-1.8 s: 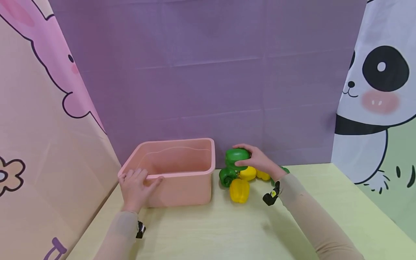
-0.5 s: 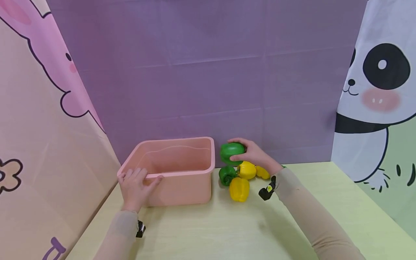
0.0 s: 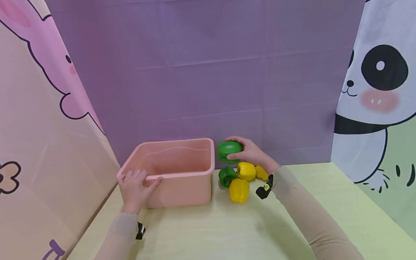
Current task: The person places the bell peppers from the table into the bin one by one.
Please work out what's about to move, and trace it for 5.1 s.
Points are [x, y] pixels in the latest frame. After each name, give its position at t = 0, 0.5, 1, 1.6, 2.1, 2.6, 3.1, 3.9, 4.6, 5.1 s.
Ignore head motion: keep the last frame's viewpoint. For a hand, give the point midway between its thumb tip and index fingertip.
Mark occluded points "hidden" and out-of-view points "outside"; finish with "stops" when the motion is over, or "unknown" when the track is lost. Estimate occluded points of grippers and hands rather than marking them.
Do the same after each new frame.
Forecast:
green bell pepper: [229, 152] [224, 150] [220, 148] [213, 150] [204, 152] [197, 154] [193, 159] [192, 164] [190, 165] [190, 168]
right hand: [220, 148] [215, 146] [211, 145] [203, 146] [195, 148] [187, 151] [183, 156] [182, 163] [181, 163] [181, 166]

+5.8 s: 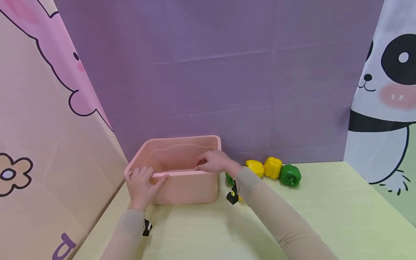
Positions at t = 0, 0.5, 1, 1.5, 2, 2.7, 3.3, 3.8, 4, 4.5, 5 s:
yellow bell pepper: [241, 198] [241, 198] [241, 198] [241, 198] [241, 198] [241, 198] [247, 192] [250, 192] stops
right hand: [191, 167] [191, 167] [191, 165] [197, 161] [221, 157] [235, 174] [234, 182] [238, 182] stops

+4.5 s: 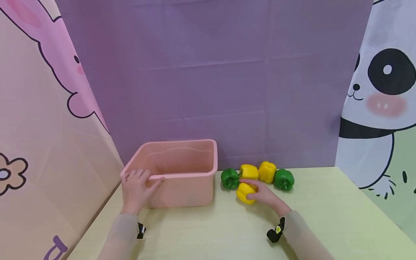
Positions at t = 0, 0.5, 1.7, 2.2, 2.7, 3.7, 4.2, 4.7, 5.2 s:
yellow bell pepper: [247, 193] [246, 193] [248, 193] [250, 191] [250, 187] [253, 182] [252, 183] [251, 179] [249, 175]
right hand: [236, 187] [236, 187] [238, 188] [240, 185] [240, 183] [243, 180] [243, 180] [241, 176] [238, 172]

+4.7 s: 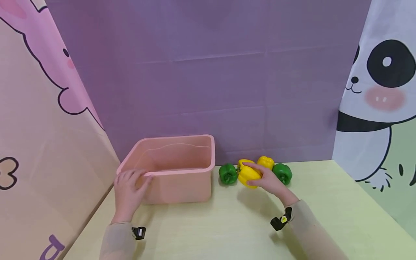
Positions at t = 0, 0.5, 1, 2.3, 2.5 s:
yellow bell pepper: [250, 177] [248, 172] [245, 167] [234, 152] [231, 151]
right hand: [239, 172] [236, 167] [233, 163] [222, 149] [220, 147]

